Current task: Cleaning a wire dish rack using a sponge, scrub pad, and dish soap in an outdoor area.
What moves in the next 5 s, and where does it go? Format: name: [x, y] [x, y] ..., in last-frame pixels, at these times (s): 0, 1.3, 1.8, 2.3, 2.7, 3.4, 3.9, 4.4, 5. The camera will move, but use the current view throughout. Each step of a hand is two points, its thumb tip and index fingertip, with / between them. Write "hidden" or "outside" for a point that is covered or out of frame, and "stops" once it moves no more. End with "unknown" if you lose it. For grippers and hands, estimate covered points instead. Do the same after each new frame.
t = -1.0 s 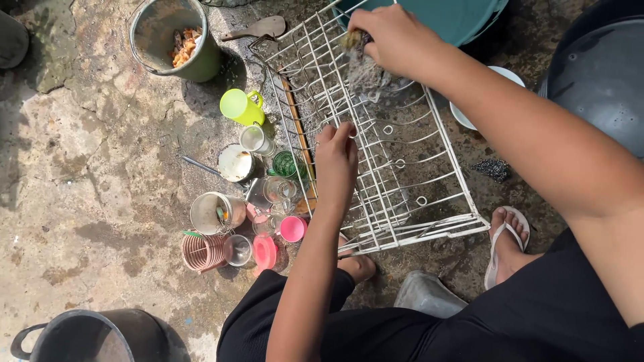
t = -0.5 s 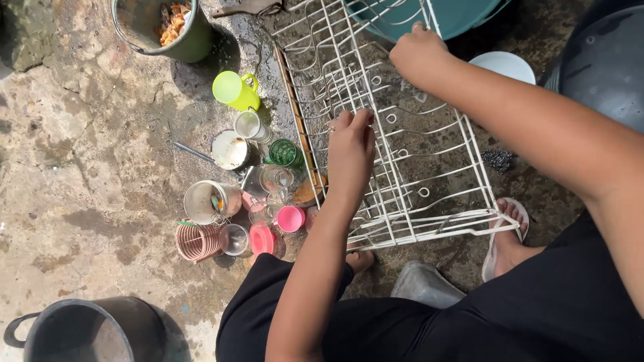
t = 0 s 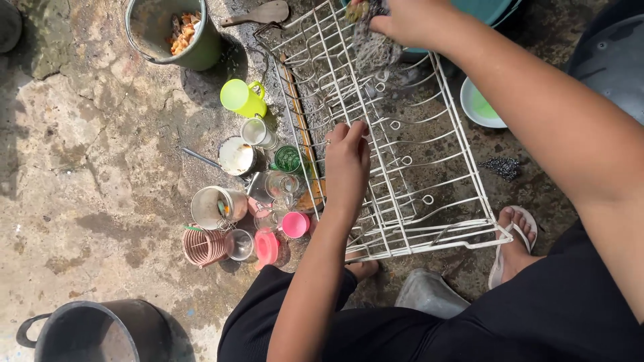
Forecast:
white wire dish rack: [380, 136] [411, 143] [407, 138] [401, 128] [402, 130] [403, 125] [398, 128] [407, 127] [411, 118]
gray scrub pad with yellow sponge: [372, 42] [486, 71] [466, 77] [449, 81] [437, 85] hidden hidden [408, 93] [404, 119]
left hand: [364, 140]/[366, 132] [376, 125]/[384, 121] [370, 119]/[377, 116] [348, 110]/[356, 104] [389, 115]/[353, 113] [409, 116]/[372, 111] [407, 122]/[373, 114] [416, 125]/[382, 115] [416, 122]/[379, 121]
right hand: [367, 29]/[360, 9] [512, 53]/[513, 11] unknown

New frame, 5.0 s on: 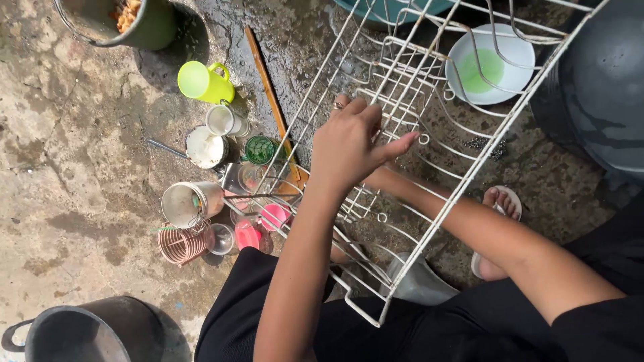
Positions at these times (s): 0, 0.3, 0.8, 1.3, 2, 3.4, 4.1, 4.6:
white wire dish rack: [408, 136] [408, 146] [374, 137] [387, 156] [309, 188] [338, 129] [411, 90] [440, 94]
gray scrub pad with yellow sponge: [393, 111] [391, 126] [389, 149] [437, 110] [471, 150] hidden [457, 130] [414, 177]
left hand: [415, 143]/[369, 139] [412, 138]/[363, 140] [352, 90]/[320, 114] [370, 92]/[341, 126] [223, 145]/[232, 171] [228, 178]/[255, 158] [374, 165]/[356, 165] [375, 162]/[332, 157]
right hand: [342, 155]/[344, 133] [412, 89]/[415, 79] [387, 152]/[389, 141] [463, 94]/[436, 93] [510, 125]/[487, 109] [430, 24]/[441, 8] [420, 127]/[426, 115] [406, 160]/[404, 150]

